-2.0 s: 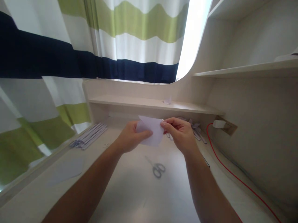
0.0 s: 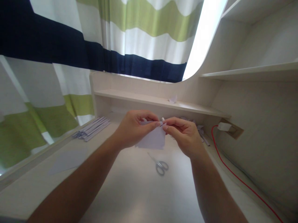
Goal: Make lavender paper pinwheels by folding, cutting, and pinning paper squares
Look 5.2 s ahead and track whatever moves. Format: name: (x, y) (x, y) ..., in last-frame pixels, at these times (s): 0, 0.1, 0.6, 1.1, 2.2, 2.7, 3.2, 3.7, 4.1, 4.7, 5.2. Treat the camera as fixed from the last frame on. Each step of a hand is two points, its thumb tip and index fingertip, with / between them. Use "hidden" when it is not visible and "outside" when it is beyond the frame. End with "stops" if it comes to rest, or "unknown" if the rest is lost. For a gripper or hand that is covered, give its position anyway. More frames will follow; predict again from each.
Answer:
lavender paper square: (152, 136) (151, 137) (151, 136) (152, 137) (161, 133) (161, 135) (162, 135) (163, 133) (163, 134) (161, 130) (155, 139)
small white pin: (163, 120) (168, 118) (171, 118) (164, 119) hidden hidden hidden hidden hidden hidden (165, 117)
left hand: (161, 123)/(160, 124) (160, 123)/(159, 124) (157, 122)/(157, 124) (158, 121)/(159, 123) (158, 124)/(162, 123) (155, 125)/(159, 128) (152, 127)/(159, 129) (155, 124)/(165, 126) (158, 124)/(167, 122) (158, 123)/(160, 124) (158, 122)/(160, 126)
right hand: (163, 127)/(162, 126) (167, 126)/(165, 124) (170, 122)/(170, 112) (161, 127)/(162, 125) (163, 127)/(161, 125) (163, 128)/(161, 126) (162, 128)/(162, 127) (164, 124)/(163, 123) (165, 124)/(164, 123) (164, 124)/(163, 122) (163, 126)/(158, 125)

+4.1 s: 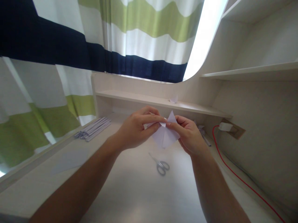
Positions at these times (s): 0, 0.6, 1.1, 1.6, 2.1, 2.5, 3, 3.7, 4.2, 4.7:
lavender paper square: (164, 133) (162, 130) (156, 138) (155, 140) (154, 140) (153, 140) (155, 142) (152, 140) (150, 143) (150, 145)
small white pin: hidden hidden (166, 117) (165, 117) (165, 118) (164, 118) (162, 120) (165, 119) (168, 124) (165, 125)
left hand: (159, 124)/(168, 122) (159, 122)/(161, 124) (158, 122)/(161, 125) (159, 123)/(161, 126) (159, 122)/(160, 126) (158, 122)/(159, 126) (159, 126)/(160, 128) (159, 126)/(161, 129) (160, 126)/(160, 130) (161, 125)/(159, 130)
right hand: (166, 124)/(165, 123) (165, 123)/(164, 122) (164, 126)/(159, 124) (163, 125)/(160, 126) (162, 126)/(160, 126) (162, 126)/(160, 127) (163, 128)/(160, 128) (167, 125)/(164, 124) (168, 123)/(168, 121) (166, 125)/(166, 125)

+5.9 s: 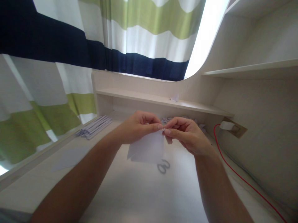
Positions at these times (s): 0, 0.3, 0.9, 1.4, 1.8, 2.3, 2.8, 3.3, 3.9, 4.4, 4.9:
lavender paper square: (148, 147) (149, 146) (161, 123) (160, 132) (161, 134) (161, 135) (161, 136) (159, 138) (157, 144) (156, 147) (158, 152)
small white pin: (163, 130) (166, 128) (177, 113) (164, 120) (163, 121) (163, 122) (163, 123) (164, 123) (164, 128) (163, 131) (164, 135)
left hand: (164, 127)/(161, 132) (164, 125)/(161, 124) (156, 114)/(154, 114) (158, 119)/(160, 124) (159, 121)/(161, 127) (161, 122)/(160, 128) (161, 125)/(159, 130) (161, 124)/(160, 130) (161, 130)/(158, 134) (159, 132)/(158, 137) (162, 137)/(161, 142)
right hand: (165, 132)/(166, 131) (167, 129)/(168, 128) (179, 114)/(180, 113) (165, 122)/(167, 122) (164, 123)/(167, 124) (164, 123)/(167, 123) (166, 125)/(165, 124) (166, 125)/(167, 124) (169, 129)/(166, 130) (170, 132)/(166, 135) (170, 134)/(165, 135)

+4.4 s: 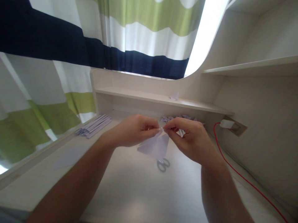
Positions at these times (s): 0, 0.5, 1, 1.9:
lavender paper square: (156, 145) (158, 150) (156, 154) (154, 156)
small white pin: (163, 129) (164, 133) (163, 138) (163, 138)
left hand: (159, 130)/(157, 135) (161, 135)/(160, 140) (158, 139)/(162, 142) (158, 138)/(160, 142)
right hand: (169, 131)/(166, 133) (169, 132)/(165, 133) (167, 137)/(165, 137) (166, 137)/(165, 136)

